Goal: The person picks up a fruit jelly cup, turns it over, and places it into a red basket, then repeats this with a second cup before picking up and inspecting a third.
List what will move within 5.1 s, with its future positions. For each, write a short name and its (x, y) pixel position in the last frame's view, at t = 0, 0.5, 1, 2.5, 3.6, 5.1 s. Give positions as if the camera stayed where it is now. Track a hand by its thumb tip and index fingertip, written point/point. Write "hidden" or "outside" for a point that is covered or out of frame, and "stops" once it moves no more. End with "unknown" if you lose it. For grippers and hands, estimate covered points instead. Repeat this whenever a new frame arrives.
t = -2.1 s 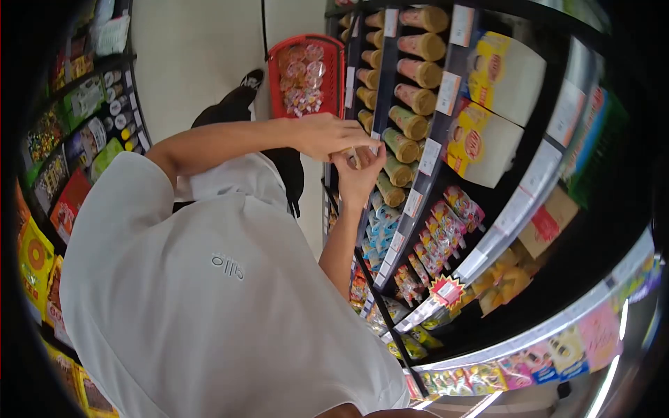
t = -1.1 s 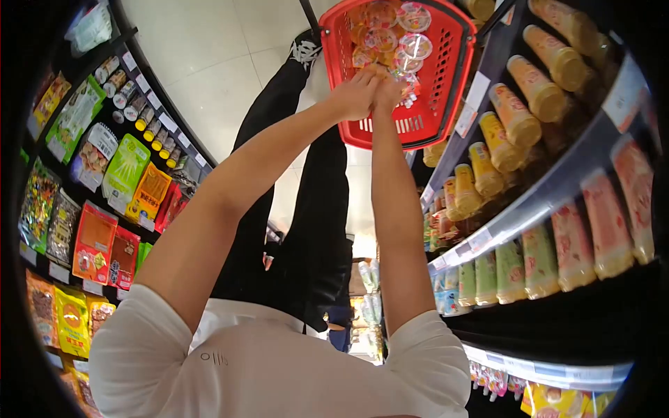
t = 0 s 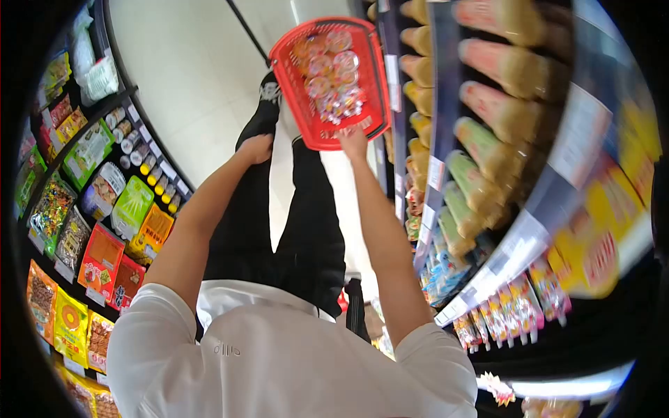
fruit jelly cup: hidden (540, 406) (540, 406) outside outside outside
left hand: (270, 149)/(269, 143) (290, 150)/(286, 144) (349, 176)/(345, 173) (411, 317)/(432, 303) outside outside
right hand: (336, 132)/(346, 129) (379, 235)/(394, 218) (456, 395)/(477, 393) outside outside outside

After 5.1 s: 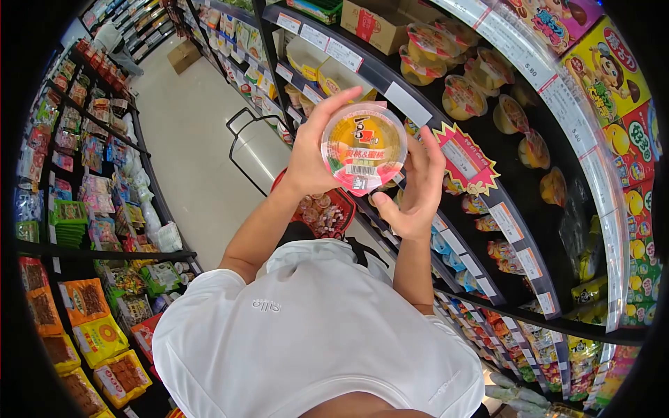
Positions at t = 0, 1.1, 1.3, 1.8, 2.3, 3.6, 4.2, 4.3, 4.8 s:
fruit jelly cup: (364, 146) (396, 158) (396, 158) (397, 158) (400, 158) (397, 157) (390, 151) (389, 150) (382, 145)
left hand: (378, 179)/(358, 88) (397, 174)/(395, 103) (398, 175)/(394, 104) (397, 178)/(397, 105) (401, 179)/(401, 103) (399, 183)/(398, 105) unknown
right hand: (371, 191)/(423, 128) (392, 159)/(422, 124) (393, 160)/(423, 124) (396, 156)/(428, 121) (399, 156)/(432, 123) (421, 145)/(423, 128) (423, 152)/(437, 138) (420, 154)/(437, 139) (420, 156)/(444, 144)

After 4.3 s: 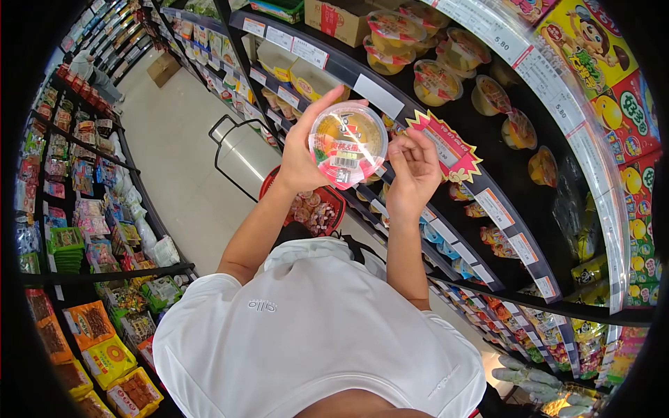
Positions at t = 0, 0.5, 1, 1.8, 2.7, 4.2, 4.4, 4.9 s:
fruit jelly cup: (356, 147) (348, 143) (346, 143) (343, 143) (324, 149) (301, 204) (301, 200) (308, 201)
right hand: (392, 147)/(409, 130) (391, 150)/(417, 134) (396, 155)/(429, 139) (387, 158)/(426, 144) (363, 148)/(393, 133) (300, 216)/(305, 214) (297, 209)/(310, 204) (309, 211)/(320, 198)

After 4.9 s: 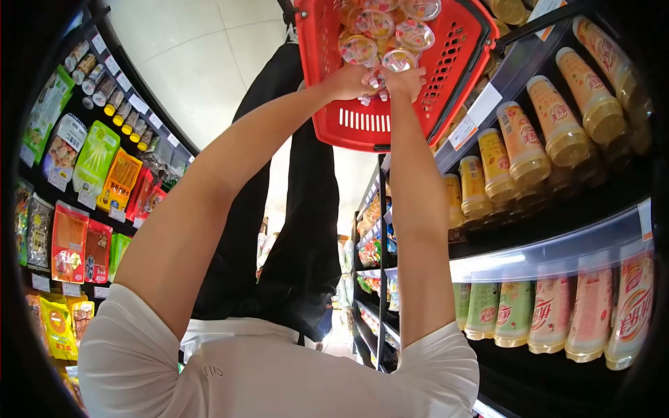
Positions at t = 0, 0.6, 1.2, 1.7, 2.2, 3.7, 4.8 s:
fruit jelly cup: (399, 63) (404, 80) hidden hidden hidden hidden hidden
left hand: (370, 90)/(369, 79) (329, 117)/(324, 105) (338, 323)/(354, 298) outside outside outside outside
right hand: (379, 70)/(420, 73) (387, 135)/(408, 127) (381, 377)/(418, 359) outside outside outside outside

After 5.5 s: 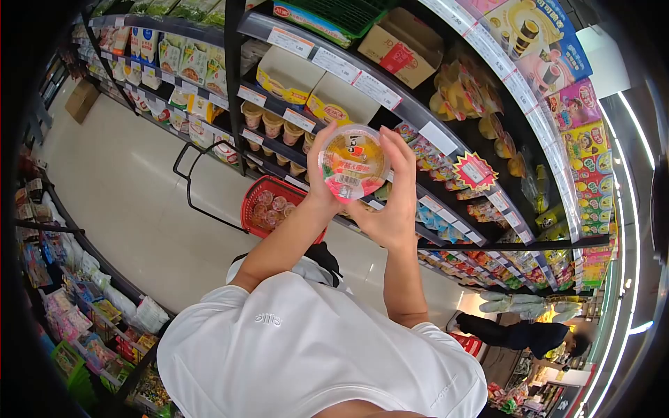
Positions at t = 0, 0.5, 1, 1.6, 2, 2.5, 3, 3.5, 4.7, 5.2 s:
fruit jelly cup: (354, 162) (346, 166) (346, 170) (355, 180) (353, 183) (353, 183) (354, 184) (356, 183) (365, 183) (366, 182)
left hand: (325, 127)/(360, 124) (319, 131)/(353, 130) (314, 135)/(349, 131) (327, 139)/(361, 139) (318, 147)/(352, 142) (325, 142)/(361, 142) (325, 141)/(362, 144) (326, 142)/(360, 143) (340, 144)/(369, 146) (342, 143)/(367, 145)
right hand: (347, 193)/(384, 137) (331, 204)/(389, 134) (328, 209)/(382, 138) (332, 218)/(395, 147) (323, 226)/(396, 146) (326, 212)/(396, 146) (325, 217)/(402, 147) (329, 215)/(398, 144) (342, 219)/(406, 143) (342, 217)/(406, 145)

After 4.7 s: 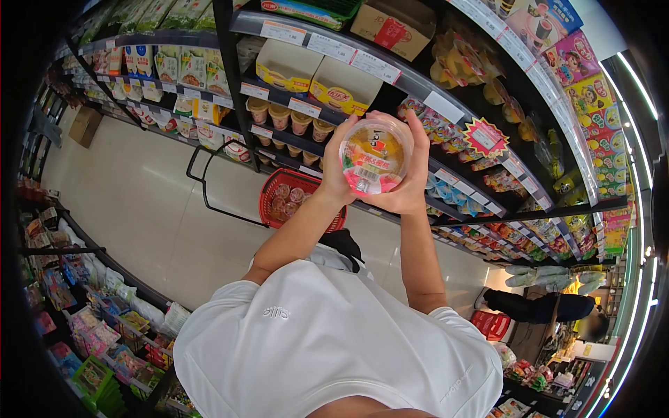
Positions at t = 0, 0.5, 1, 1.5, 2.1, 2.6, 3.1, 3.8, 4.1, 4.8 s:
fruit jelly cup: (374, 156) (374, 154) (369, 153) (363, 150) (390, 141) (385, 149) (388, 156) (377, 151) (380, 150) (371, 146)
left hand: (344, 120)/(374, 119) (346, 118)/(370, 118) (337, 118)/(373, 116) (331, 115)/(367, 115) (338, 125)/(371, 106) (380, 172)/(376, 104) (396, 183)/(382, 114) (389, 174)/(376, 112) (390, 172)/(378, 112) (374, 151)/(366, 107)
right hand: (354, 192)/(407, 109) (354, 190)/(407, 110) (348, 187)/(400, 109) (341, 184)/(392, 109) (361, 173)/(428, 101) (364, 179)/(425, 106) (367, 187)/(424, 110) (363, 184)/(411, 105) (364, 182)/(412, 103) (352, 181)/(420, 98)

